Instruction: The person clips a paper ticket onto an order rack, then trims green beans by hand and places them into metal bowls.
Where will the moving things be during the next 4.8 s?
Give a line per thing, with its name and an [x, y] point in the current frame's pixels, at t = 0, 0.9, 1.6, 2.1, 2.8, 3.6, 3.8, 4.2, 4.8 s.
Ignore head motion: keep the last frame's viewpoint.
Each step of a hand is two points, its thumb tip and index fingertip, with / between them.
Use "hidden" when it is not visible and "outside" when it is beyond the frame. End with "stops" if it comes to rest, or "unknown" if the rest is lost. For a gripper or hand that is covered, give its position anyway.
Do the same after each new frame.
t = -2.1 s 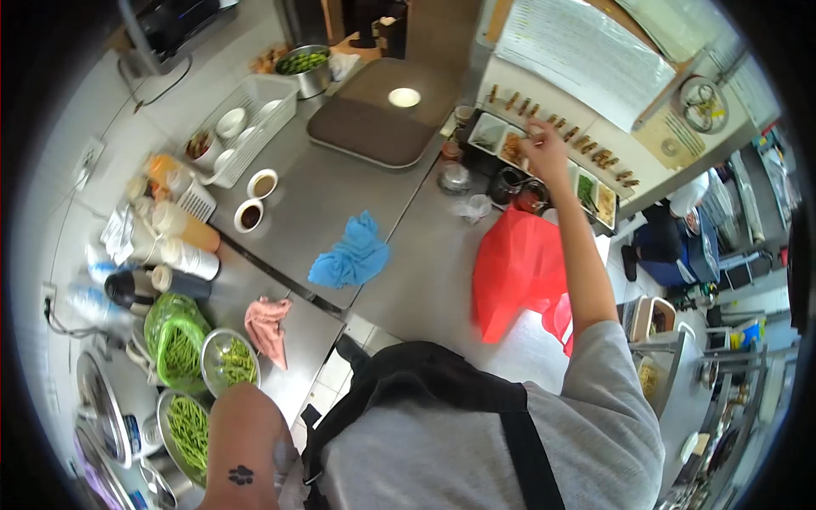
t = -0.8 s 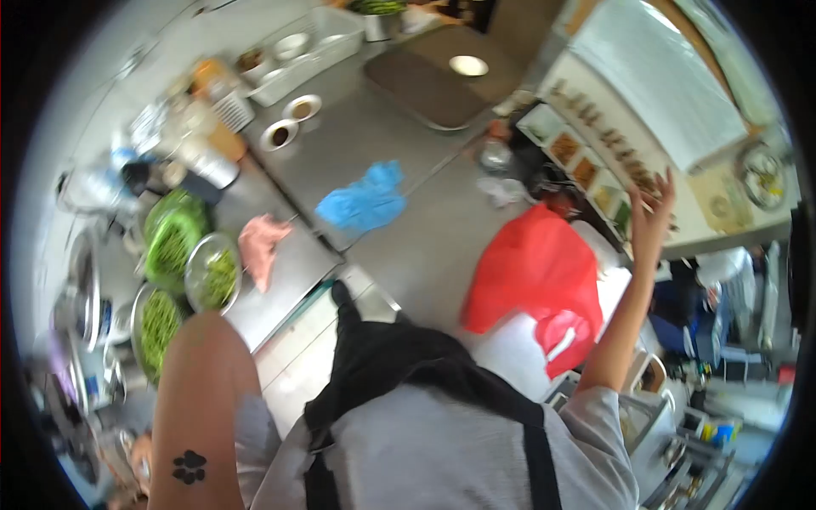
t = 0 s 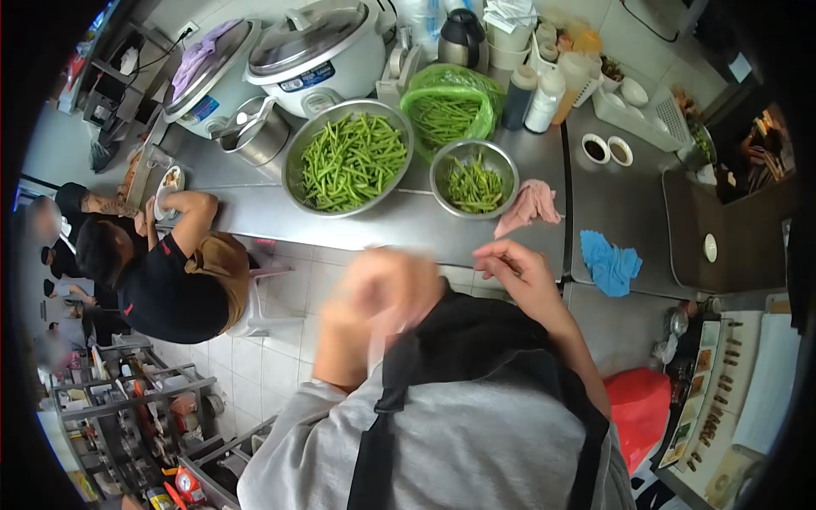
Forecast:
green bean: hidden hidden hidden hidden [439, 140] [428, 135] [392, 125] [404, 131] [422, 141]
left hand: [394, 316]/[402, 312] [393, 201]/[388, 202] [440, 184]/[436, 183] [430, 180]/[428, 180] [429, 124]/[436, 128] [417, 129]/[427, 132] [376, 117]/[387, 118] [413, 147]/[426, 121] [417, 144]/[424, 133]
right hand: [491, 262]/[479, 255] [488, 132]/[480, 119] [474, 124]/[474, 127] [450, 130]/[450, 125] [445, 149]/[440, 150] [461, 133]/[454, 141] [486, 132]/[481, 135] [426, 137]/[431, 150] [437, 139]/[438, 157]

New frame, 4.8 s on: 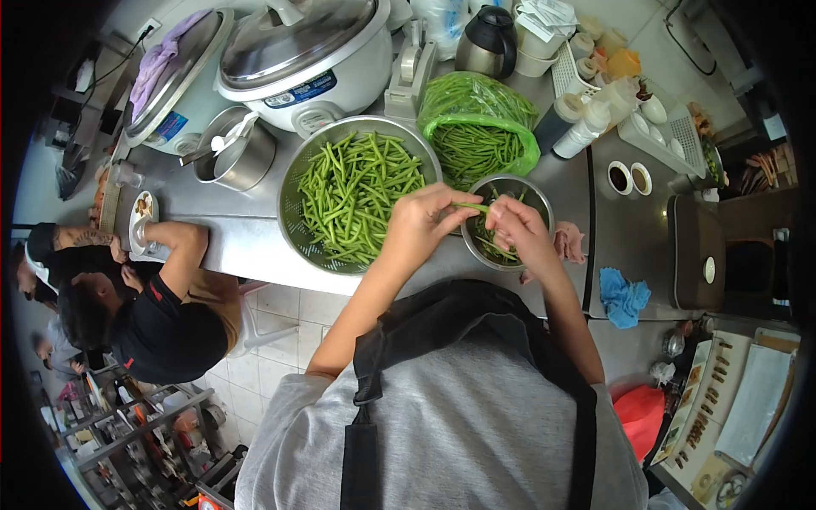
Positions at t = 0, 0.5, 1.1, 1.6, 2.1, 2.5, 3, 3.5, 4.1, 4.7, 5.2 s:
green bean: hidden hidden hidden [453, 143] [488, 214] [473, 208] [462, 207] [471, 211] hidden hidden hidden
green bean: hidden hidden hidden hidden hidden hidden hidden hidden hidden [515, 160] [476, 201]
left hand: [465, 212]/[475, 197] [463, 224]/[465, 212] [366, 191]/[352, 163] [425, 189]/[417, 161] [475, 217]/[478, 205] [472, 213]/[471, 206] [462, 201]/[465, 191] [461, 211]/[465, 206] [355, 198]/[341, 170] [461, 182]/[454, 151] [479, 209]/[484, 194]
right hand: [492, 207]/[489, 227] [482, 216]/[480, 234] [502, 192]/[506, 174] [467, 138]/[468, 133] [501, 220]/[504, 217] [488, 215]/[480, 216] [478, 234]/[468, 248] [512, 209]/[500, 216] [475, 139]/[473, 134] [532, 155]/[530, 146] [505, 213]/[509, 198]

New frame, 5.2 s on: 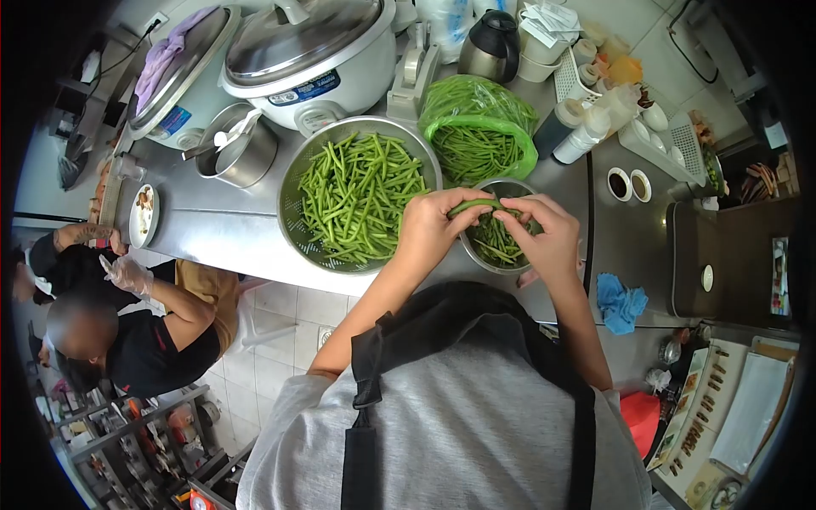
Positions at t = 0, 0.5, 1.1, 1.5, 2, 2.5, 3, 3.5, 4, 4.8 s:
green bean: [474, 203] [474, 209] [496, 215] [475, 187] [448, 217] [469, 199] hidden hidden hidden hidden
green bean: hidden hidden hidden hidden hidden hidden hidden [503, 156] [477, 212] [451, 181]
left hand: [478, 210]/[483, 196] [476, 215]/[476, 200] [486, 219]/[492, 211] [471, 190]/[476, 185] [451, 196]/[445, 178] [480, 199]/[489, 191] [489, 153]/[491, 144] [488, 132]/[493, 136] [479, 180]/[482, 167] [445, 173]/[448, 163]
right hand: [503, 215]/[508, 200] [497, 220]/[502, 214] [512, 216]/[495, 219] [508, 219]/[505, 218] [473, 238]/[464, 250] [490, 229]/[484, 236] [519, 206]/[505, 204] [514, 179]/[503, 170] [490, 222]/[474, 235] [513, 213]/[506, 213]

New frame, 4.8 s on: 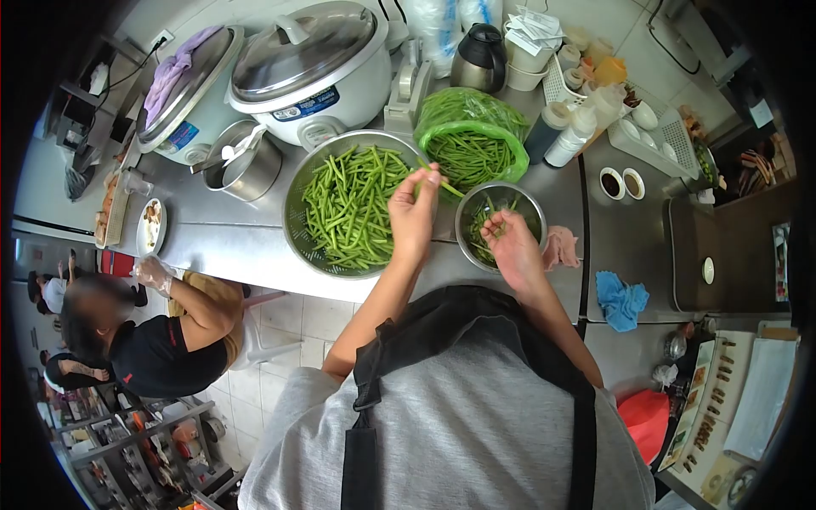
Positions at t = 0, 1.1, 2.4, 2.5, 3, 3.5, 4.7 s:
green bean: [444, 184] [476, 206] hidden hidden hidden hidden hidden
green bean: hidden hidden [472, 184] [476, 185] [495, 192] [482, 209] [450, 171]
left hand: [438, 177]/[440, 167] [473, 213]/[488, 201] [451, 191]/[458, 170] [472, 192]/[476, 175] [491, 206]/[489, 203] [474, 191]/[477, 206] [442, 170]/[455, 170]
right hand: [505, 212]/[498, 213] [498, 206]/[494, 225] [488, 177]/[496, 177] [491, 189]/[500, 188] [505, 189]/[504, 194] [504, 222]/[504, 228] [463, 182]/[471, 205]

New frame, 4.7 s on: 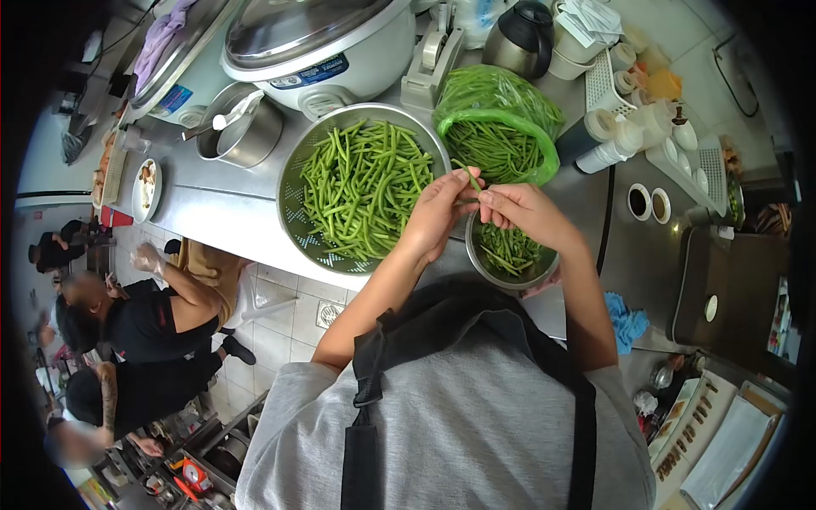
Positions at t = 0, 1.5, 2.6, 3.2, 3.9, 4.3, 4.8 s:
green bean: hidden hidden [510, 218] [465, 210] [478, 249] [475, 188] hidden
green bean: hidden hidden hidden hidden hidden [521, 174] [510, 220]
left hand: [461, 173]/[477, 173] [438, 188]/[449, 194] [504, 232]/[501, 222] [469, 193]/[458, 195] [502, 224]/[505, 234] [480, 200]/[486, 192] [499, 222]/[514, 203]
right hand: [484, 196]/[488, 221] [499, 146]/[504, 140] [523, 214]/[520, 220] [479, 246]/[471, 252] [472, 264]/[470, 268] [534, 183]/[539, 181] [525, 237]/[531, 240]

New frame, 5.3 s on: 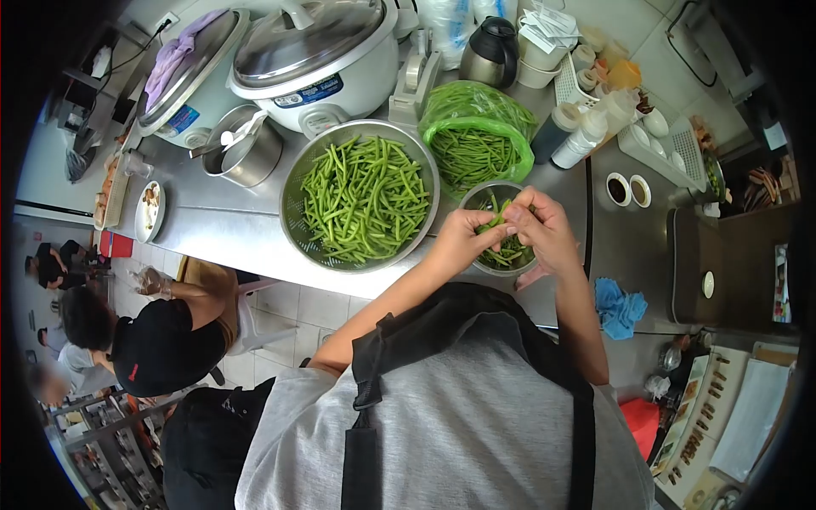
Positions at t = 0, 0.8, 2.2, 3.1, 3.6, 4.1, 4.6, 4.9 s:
green bean: [497, 217] [452, 187] [423, 163] hidden hidden hidden hidden hidden
green bean: hidden hidden [500, 153] [469, 199] [476, 206] [470, 210] [459, 202] [445, 201]
left hand: [509, 231]/[511, 230] [458, 180]/[472, 192] [434, 166]/[451, 175] [466, 207]/[481, 180] [473, 216]/[483, 185] [482, 215]/[490, 208] [460, 194]/[471, 197] [464, 195]/[472, 194]
right hand: [510, 206]/[511, 217] [477, 227]/[468, 235] [494, 154]/[501, 151] [490, 221]/[488, 244] [505, 201]/[499, 215] [539, 190]/[535, 203] [476, 223]/[471, 239] [517, 191]/[507, 201]

